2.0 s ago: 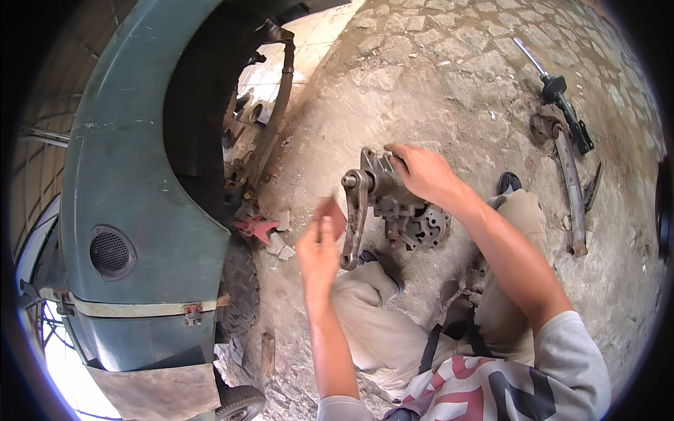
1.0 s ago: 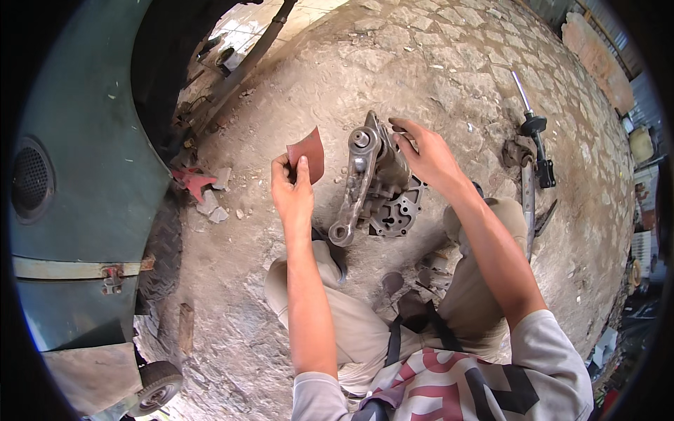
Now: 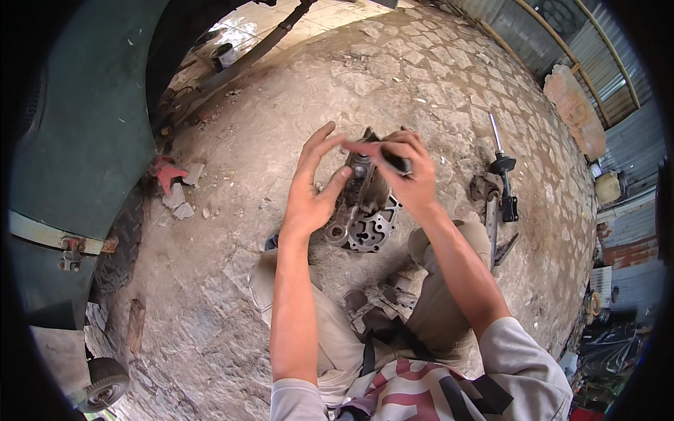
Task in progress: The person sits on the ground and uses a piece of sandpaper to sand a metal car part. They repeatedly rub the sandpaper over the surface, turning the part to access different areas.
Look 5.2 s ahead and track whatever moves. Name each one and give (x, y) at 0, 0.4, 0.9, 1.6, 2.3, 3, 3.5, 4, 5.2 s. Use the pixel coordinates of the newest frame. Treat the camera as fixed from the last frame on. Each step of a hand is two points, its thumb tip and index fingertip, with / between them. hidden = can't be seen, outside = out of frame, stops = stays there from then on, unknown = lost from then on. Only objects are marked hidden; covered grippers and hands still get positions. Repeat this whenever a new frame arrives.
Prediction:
reddish-brown sandpaper piece: (377, 154) (382, 160) (372, 153) (375, 151) (374, 141) (365, 135) (352, 138) (343, 140) (346, 138)
left hand: (346, 165)/(349, 142) (330, 165)/(332, 152) (349, 170)/(352, 150) (352, 170)/(352, 147) (352, 173)/(353, 148) (344, 175)/(346, 152) (333, 177)/(326, 158) (319, 176)/(315, 163) (335, 184)/(336, 172)
right hand: (373, 159)/(375, 142) (377, 168)/(376, 139) (364, 180)/(371, 148) (366, 172)/(369, 142) (373, 156)/(370, 134) (369, 153)/(363, 141) (353, 164)/(350, 140) (342, 170)/(342, 144) (348, 163)/(344, 141)

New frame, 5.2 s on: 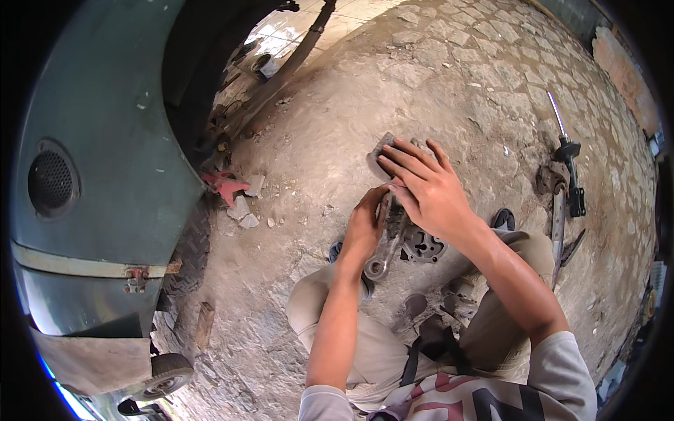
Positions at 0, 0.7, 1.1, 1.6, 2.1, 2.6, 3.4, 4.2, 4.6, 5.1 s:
reddish-brown sandpaper piece: (385, 157) (373, 167) (372, 167) (366, 172) (378, 167) (396, 161) (419, 154) (397, 154) stops
left hand: (386, 200)/(386, 186) (376, 198)/(383, 197) (378, 184)/(390, 183) (370, 160)/(383, 155) (381, 178)/(390, 172) (391, 224)/(377, 192) (382, 233)/(372, 205) (385, 236)/(380, 207) (381, 238)/(379, 208) (385, 233)/(374, 203)
right hand: (391, 184)/(384, 161) (384, 196)/(376, 165) (379, 195)/(373, 166) (376, 200)/(368, 166) (385, 194)/(381, 164) (404, 183)/(397, 158) (424, 170)/(413, 149) (401, 180)/(394, 157) (397, 185)/(392, 164) (398, 181)/(392, 163)

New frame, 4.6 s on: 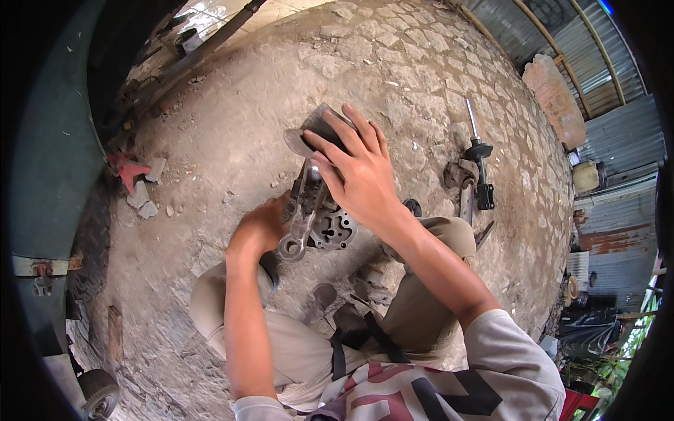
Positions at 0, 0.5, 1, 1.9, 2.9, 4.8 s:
reddish-brown sandpaper piece: (314, 132) (317, 131) (323, 132) (326, 133) (320, 123) (331, 127)
left hand: (288, 223)/(286, 192) (293, 217)/(282, 186) (300, 215)/(289, 186) (302, 212)/(293, 184) (305, 213)/(298, 187) (285, 167)/(277, 146)
right hand: (314, 161)/(311, 139) (315, 158)/(311, 138) (321, 161)/(316, 140) (324, 159)/(317, 139) (322, 147)/(314, 129) (336, 139)/(330, 129)

